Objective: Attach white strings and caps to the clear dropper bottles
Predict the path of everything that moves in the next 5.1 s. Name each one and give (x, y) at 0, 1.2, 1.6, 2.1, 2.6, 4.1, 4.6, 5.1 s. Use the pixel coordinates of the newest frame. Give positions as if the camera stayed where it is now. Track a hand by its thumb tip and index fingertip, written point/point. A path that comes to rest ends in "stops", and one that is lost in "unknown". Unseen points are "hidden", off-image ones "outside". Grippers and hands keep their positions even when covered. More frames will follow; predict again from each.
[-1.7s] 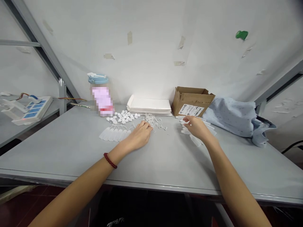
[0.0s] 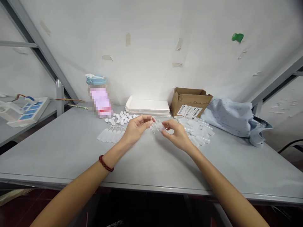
clear dropper bottle: (161, 127) (156, 132) (155, 131) (155, 130) (155, 129) (157, 132) (155, 133) (153, 136)
white string: (153, 120) (152, 129) (154, 127) (154, 126) (155, 124) (156, 124) (156, 124) (155, 127)
left hand: (153, 122)/(154, 118) (155, 125)/(154, 129) (155, 127)/(154, 130) (154, 126)/(154, 131) (153, 126)/(156, 126) (153, 128)/(156, 131) (156, 137)/(158, 128) (154, 141)/(157, 133)
right hand: (162, 130)/(161, 126) (157, 134)/(155, 129) (156, 134)/(154, 127) (155, 134)/(154, 128) (155, 133)/(155, 127) (155, 133)/(158, 129) (154, 133)/(158, 132) (153, 134)/(157, 133)

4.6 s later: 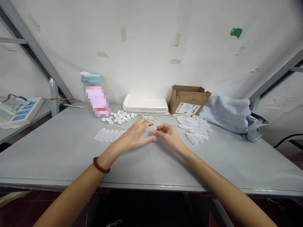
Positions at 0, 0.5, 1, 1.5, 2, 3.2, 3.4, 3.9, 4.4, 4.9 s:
clear dropper bottle: (154, 132) (152, 135) (139, 136) (133, 135) (132, 135) (132, 136) (133, 136) (136, 135) hidden hidden
white string: (154, 123) (154, 125) (141, 127) (136, 127) (136, 127) (135, 128) (136, 127) hidden hidden hidden
clear dropper bottle: hidden hidden hidden hidden hidden hidden (193, 140) (194, 140) (194, 139) (183, 130)
left hand: (155, 136)/(157, 126) (153, 140)/(156, 131) (140, 142)/(143, 132) (135, 142)/(137, 131) (134, 143)/(137, 130) (134, 143)/(136, 133) (134, 144)/(136, 132) (141, 144)/(140, 130) (164, 129)/(160, 128) (163, 125)/(164, 127)
right hand: (152, 131)/(157, 131) (152, 133)/(156, 131) (147, 140)/(146, 135) (150, 134)/(150, 133) (152, 133)/(151, 132) (155, 129)/(154, 129) (164, 126)/(164, 126) (189, 134)/(189, 133) (195, 141)/(195, 140) (183, 134)/(182, 133)

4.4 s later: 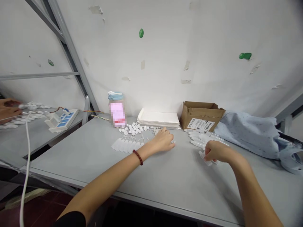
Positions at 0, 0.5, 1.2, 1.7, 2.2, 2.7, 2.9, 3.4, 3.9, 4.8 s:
clear dropper bottle: (207, 158) (194, 147) (174, 142) (172, 140) (172, 141) (172, 139) (171, 141) (168, 143) (149, 130) (152, 147)
white string: hidden (172, 138) (168, 134) (167, 134) (171, 133) (174, 128) (172, 130) (170, 129) (148, 119) (156, 138)
left hand: (174, 144)/(171, 143) (174, 140)/(174, 142) (167, 137)/(170, 138) (169, 138)/(169, 138) (169, 141)/(175, 140) (171, 144)/(173, 134) (173, 149)/(175, 134) (167, 145)/(172, 135) (151, 135)/(150, 124) (153, 155)/(155, 143)
right hand: (209, 160)/(209, 159) (195, 151)/(193, 150) (173, 145)/(173, 147) (173, 143)/(170, 136) (170, 143)/(168, 134) (172, 140)/(168, 135) (172, 141)/(167, 136) (171, 141)/(164, 137) (155, 141)/(150, 138) (161, 141)/(157, 137)

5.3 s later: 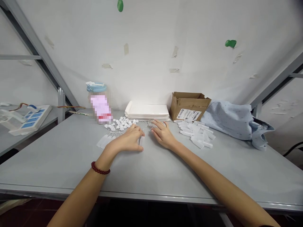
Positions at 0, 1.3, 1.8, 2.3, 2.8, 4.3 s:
left hand: (142, 149)/(145, 137) (142, 152)/(143, 140) (142, 153)/(142, 140) (143, 153)/(142, 138) (154, 131)/(152, 131) (155, 102)/(155, 103)
right hand: (153, 131)/(150, 132) (145, 142)/(144, 142) (145, 142)/(145, 141) (168, 123)/(167, 125) (190, 134)/(187, 133) (187, 134)/(180, 130)

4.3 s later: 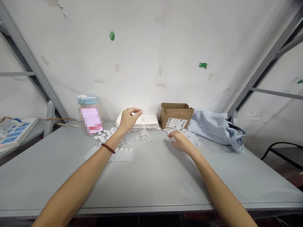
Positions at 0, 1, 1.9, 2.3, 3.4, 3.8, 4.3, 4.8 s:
clear dropper bottle: (170, 139) (156, 140) (151, 143) (150, 142) (151, 142) (151, 145) (151, 145) (149, 147)
white string: (143, 119) (144, 132) (147, 139) (146, 136) (150, 136) stops
left hand: (143, 113)/(143, 114) (144, 132)/(144, 133) (147, 141)/(150, 142) (147, 139)/(148, 142) (148, 148)/(153, 139) (150, 151)/(152, 141) (154, 153)/(153, 138) (150, 152)/(152, 139)
right hand: (175, 141)/(169, 138) (156, 144)/(155, 138) (151, 147)/(149, 138) (150, 146)/(149, 141) (148, 145)/(153, 141) (148, 147)/(152, 143) (154, 137)/(149, 142) (151, 140)/(147, 144)

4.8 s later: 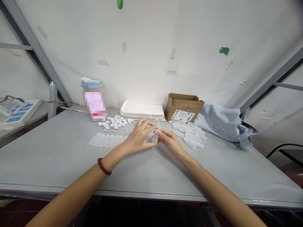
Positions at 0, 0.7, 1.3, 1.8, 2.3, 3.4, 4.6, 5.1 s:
clear dropper bottle: (155, 137) (152, 139) (142, 142) (140, 143) stops
white string: (158, 125) (154, 128) (144, 132) hidden hidden hidden hidden hidden
left hand: (156, 143)/(159, 130) (151, 143)/(155, 133) (145, 149)/(144, 138) (139, 150)/(140, 141) (140, 152)/(140, 140) (138, 151)/(140, 142) stops
right hand: (158, 131)/(154, 135) (151, 138)/(149, 137) (144, 152)/(142, 140) (141, 151)/(140, 142) (140, 152)/(140, 143) (141, 151)/(141, 146) stops

